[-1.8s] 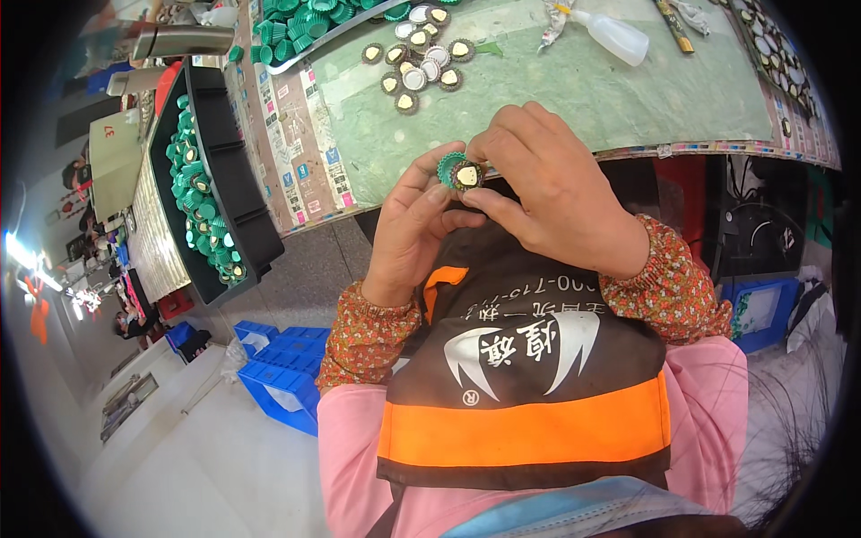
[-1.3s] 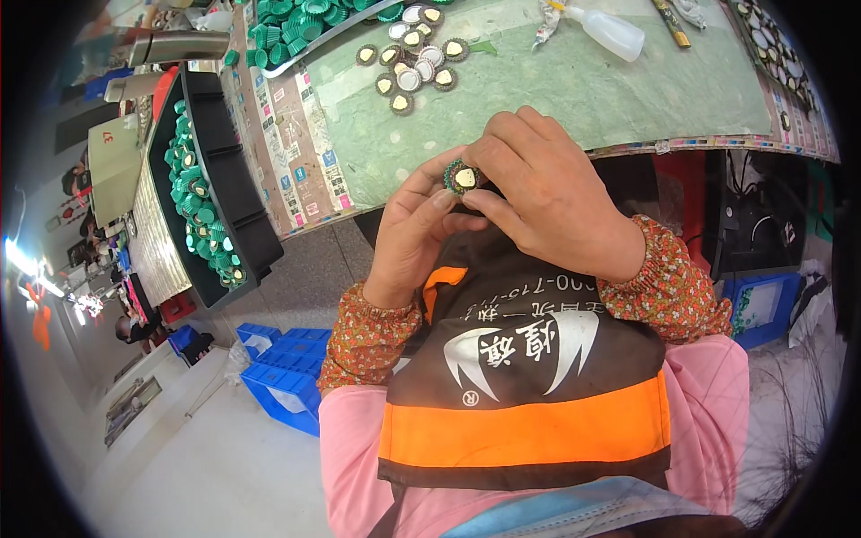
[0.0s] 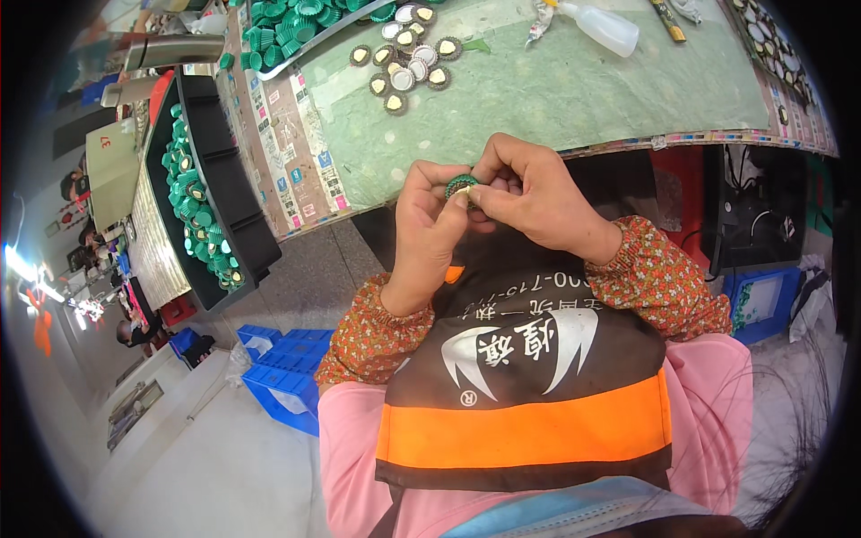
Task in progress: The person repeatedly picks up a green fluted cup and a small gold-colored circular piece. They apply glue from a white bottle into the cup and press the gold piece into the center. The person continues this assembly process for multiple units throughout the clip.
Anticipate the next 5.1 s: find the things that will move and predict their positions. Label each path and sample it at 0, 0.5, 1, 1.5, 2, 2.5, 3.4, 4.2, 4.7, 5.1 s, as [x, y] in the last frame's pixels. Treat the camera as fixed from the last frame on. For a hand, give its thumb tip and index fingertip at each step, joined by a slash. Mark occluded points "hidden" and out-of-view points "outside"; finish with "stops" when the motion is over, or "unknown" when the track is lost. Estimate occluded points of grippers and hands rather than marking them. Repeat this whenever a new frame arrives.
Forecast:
green fluted cup: [461, 186] [223, 176] hidden hidden hidden hidden hidden hidden hidden hidden
white glue bottle with yellow nozzle: [605, 28] [605, 28] [605, 28] [605, 28] [605, 28] [605, 28] [605, 28] [619, 24] [459, 103] [462, 130]
handful of green fluted cups: hidden hidden hidden [286, 35] [327, 59] [338, 75] stops
green fluted cup: [226, 61] [226, 61] [226, 61] [226, 61] [226, 61] [243, 76] [289, 120] [273, 108] [407, 139] [428, 159]
left hand: [461, 189]/[463, 172] [215, 197]/[222, 161] [299, 64]/[281, 43] [306, 25]/[285, 18] [351, 64]/[353, 46] [244, 37]/[233, 30] [309, 104]/[305, 103] [298, 113]/[274, 106] [436, 170]/[416, 125] [444, 187]/[446, 143]
right hand: [480, 193]/[487, 186] [583, 64]/[586, 36] [594, 39]/[598, 0] [595, 40]/[600, 2] [592, 40]/[598, 2] [592, 41]/[599, 4] [596, 42]/[602, 6] [611, 35]/[620, 6] [446, 138]/[459, 106] [455, 153]/[459, 116]

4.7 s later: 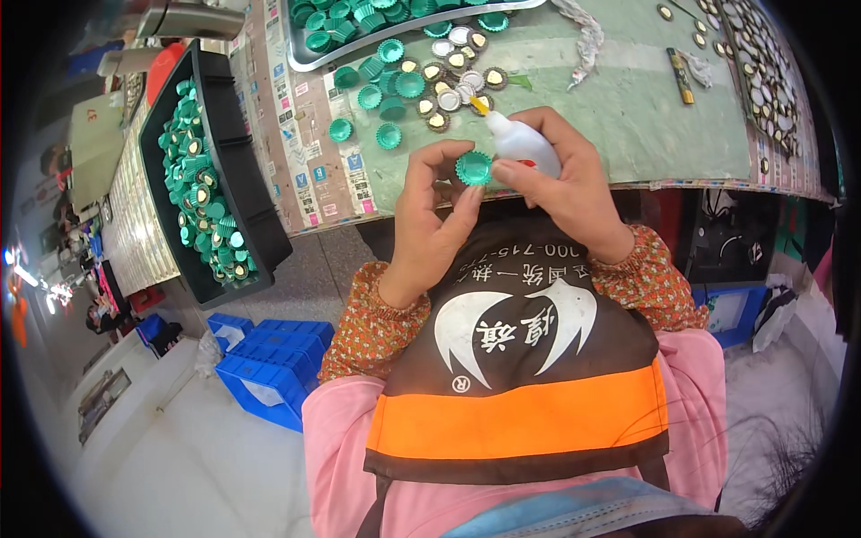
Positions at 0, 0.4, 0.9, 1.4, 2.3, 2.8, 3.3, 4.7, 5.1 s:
white glue bottle with yellow nozzle: [525, 147] [515, 165] [551, 206] [542, 227] [573, 178] [625, 139] [540, 206] [646, 109] [635, 81]
green fluted cup: [474, 168] [486, 189] [458, 182] [469, 185] [455, 187] [441, 182] [446, 185] [438, 169] [423, 157]
left hand: [477, 191]/[464, 147] [483, 207]/[484, 166] [435, 189]/[461, 153] [453, 195]/[468, 159] [441, 190]/[456, 180] [444, 196]/[432, 167] [450, 199]/[437, 171] [449, 184]/[420, 156] [429, 176]/[409, 137]
right hand: [500, 169]/[509, 139] [497, 179]/[505, 146] [536, 220]/[537, 180] [523, 236]/[526, 208] [556, 187]/[563, 153] [619, 139]/[617, 115] [521, 217]/[523, 184] [638, 106]/[641, 87] [635, 76]/[646, 60]

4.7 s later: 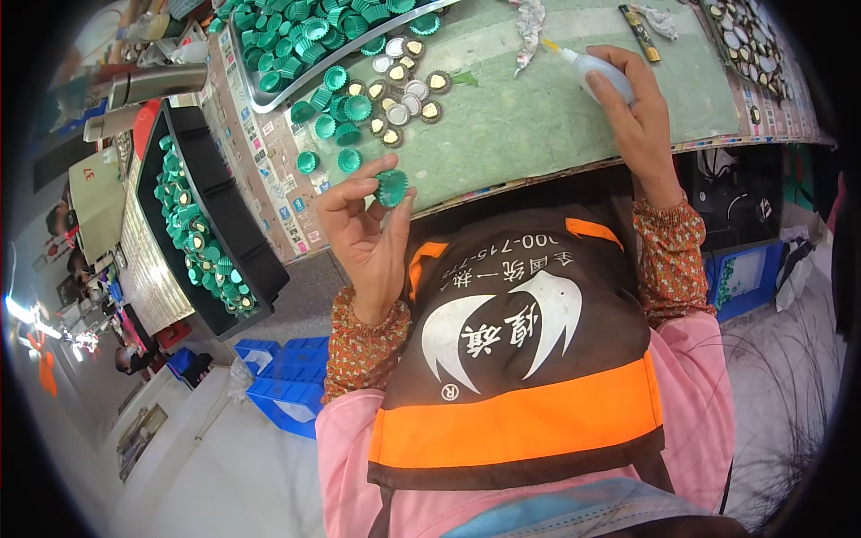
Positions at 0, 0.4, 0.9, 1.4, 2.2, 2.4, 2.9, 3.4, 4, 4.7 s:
white glue bottle with yellow nozzle: [604, 78] [587, 50] [590, 59] stops
green fluted cup: [391, 187] [377, 178] [377, 177] [386, 188] [414, 185] [420, 187] [430, 193] [434, 197] [437, 201] [402, 189]
round brown piece with gold center: [410, 104] [410, 104] [412, 103] [438, 114] [482, 136] [450, 169] [433, 195] [439, 199] [437, 207] [402, 189]
left hand: [406, 199]/[369, 180] [385, 196]/[360, 161] [378, 195]/[364, 158] [382, 204]/[377, 168] [394, 198]/[411, 160] [399, 196]/[420, 164] [417, 204]/[427, 168] [427, 208]/[438, 174] [437, 208]/[436, 186] [399, 193]/[403, 172]
right hand: [594, 76]/[596, 55] [586, 44]/[595, 25] [423, 112]/[422, 93] [495, 118]/[489, 103] [495, 145]/[486, 121] [472, 185]/[459, 154] [455, 210]/[439, 178] [453, 215]/[454, 194] [453, 210]/[459, 196] [483, 158]/[480, 140]

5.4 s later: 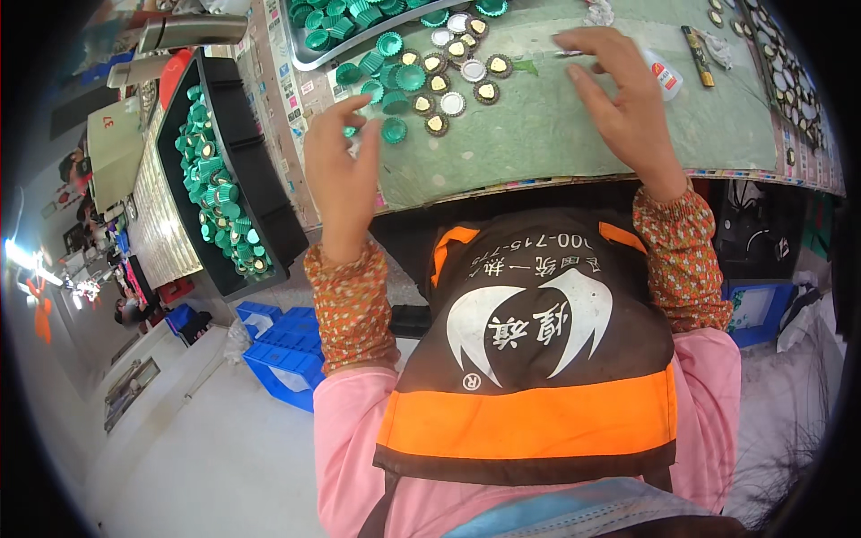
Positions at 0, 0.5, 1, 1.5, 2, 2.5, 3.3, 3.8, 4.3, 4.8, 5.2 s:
white glue bottle with yellow nozzle: [659, 75] [647, 67] [541, 144] [531, 145] [570, 165] [550, 213] [544, 211] [596, 151] [633, 105] [644, 91] [652, 70]
green fluted cup: [394, 102] [355, 112] [485, 162] [500, 178] [467, 167] [473, 174] [482, 183] [468, 182] [466, 182] [459, 181] [418, 160]
left hand: [377, 122]/[363, 103] [355, 110]/[350, 91] [476, 162]/[473, 144] [479, 179]/[503, 159] [441, 170]/[469, 144] [452, 181]/[474, 143] [460, 184]/[487, 165] [443, 184]/[471, 172] [467, 200]/[447, 161] [473, 199]/[463, 149] [435, 182]/[417, 125]
right hand: [576, 72]/[565, 39] [647, 82]/[650, 40] [515, 163]/[523, 135] [504, 164]/[514, 146] [549, 182]/[554, 136] [529, 220]/[540, 196] [527, 219]/[535, 196] [573, 158]/[581, 133] [624, 109]/[625, 86] [635, 96]/[639, 70] [645, 73]/[649, 54]

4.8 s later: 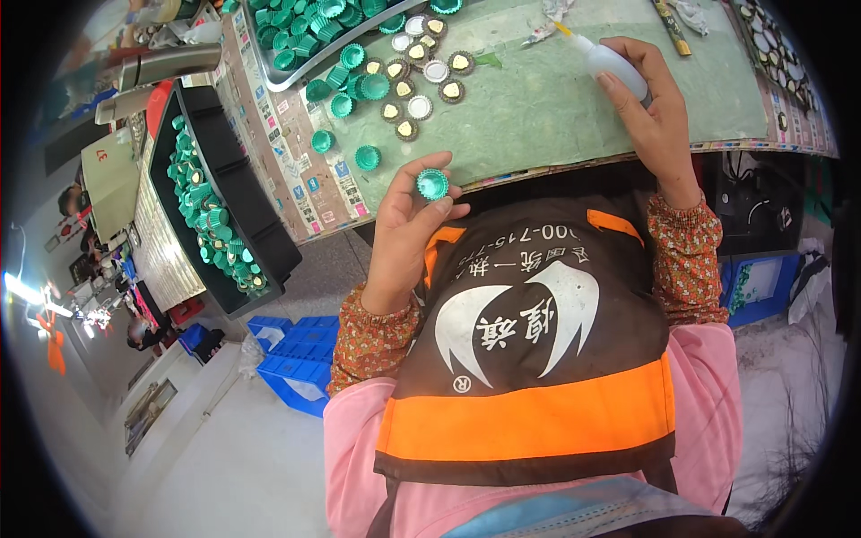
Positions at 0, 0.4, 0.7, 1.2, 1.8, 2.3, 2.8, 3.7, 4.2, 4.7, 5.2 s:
white glue bottle with yellow nozzle: [613, 70] [621, 47] [621, 33] [630, 34] stops
green fluted cup: [432, 184] [385, 170] [379, 165] [393, 163] [403, 165] [415, 168] [437, 172] [451, 184] [454, 187] stops
round brown piece with gold center: [460, 62] [460, 62] [460, 62] [460, 62] [529, 97] [528, 98] [457, 169] [457, 187] [459, 190] stops
left hand: [450, 200]/[437, 151] [406, 189]/[386, 134] [363, 179]/[373, 130] [368, 173]/[382, 131] [374, 172]/[414, 144] [395, 186]/[415, 142] [424, 188]/[436, 150] [438, 193]/[453, 161] [441, 198]/[456, 167] [452, 203]/[461, 168] [454, 197]/[449, 175]
right hand: [605, 76]/[607, 49] [614, 51]/[618, 30] [616, 32]/[627, 11] [472, 68]/[459, 46] [546, 90]/[560, 91] [539, 109]/[542, 85] [480, 185]/[465, 153] [477, 206]/[474, 182] [477, 212]/[475, 186] [477, 210]/[475, 189] [481, 204]/[485, 184]

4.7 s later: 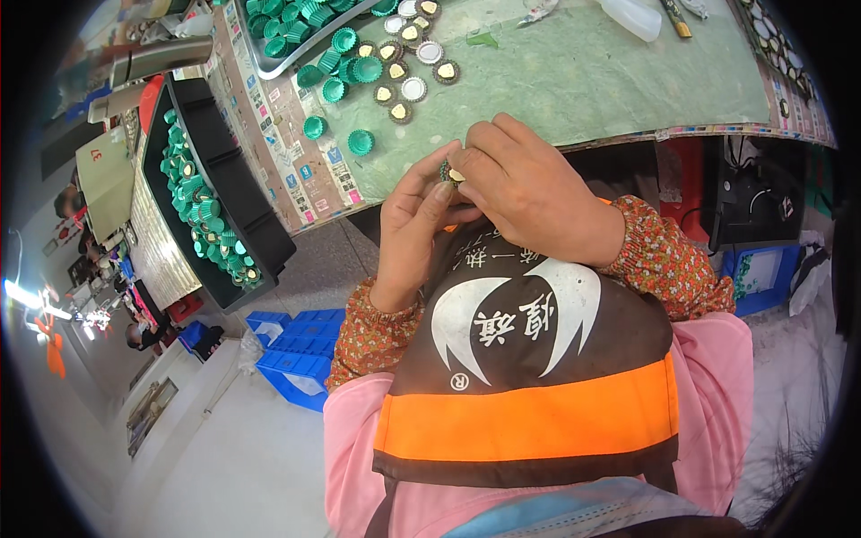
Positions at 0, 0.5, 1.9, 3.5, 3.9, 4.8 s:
white glue bottle with yellow nozzle: [631, 15] [631, 15] [621, 7] [527, 181] [517, 189] [517, 186]
green fluted cup: [315, 128] [315, 128] [318, 129] [431, 151] [441, 155] [447, 162]
left hand: [449, 186]/[457, 151] [451, 180]/[445, 158] [314, 131]/[301, 123] [410, 160]/[434, 120] [420, 164]/[442, 126] [424, 165]/[457, 150]
right hand: [474, 193]/[472, 170] [478, 187]/[482, 166] [630, 18]/outside [508, 198]/[507, 157] [502, 195]/[503, 168] [496, 194]/[508, 167]

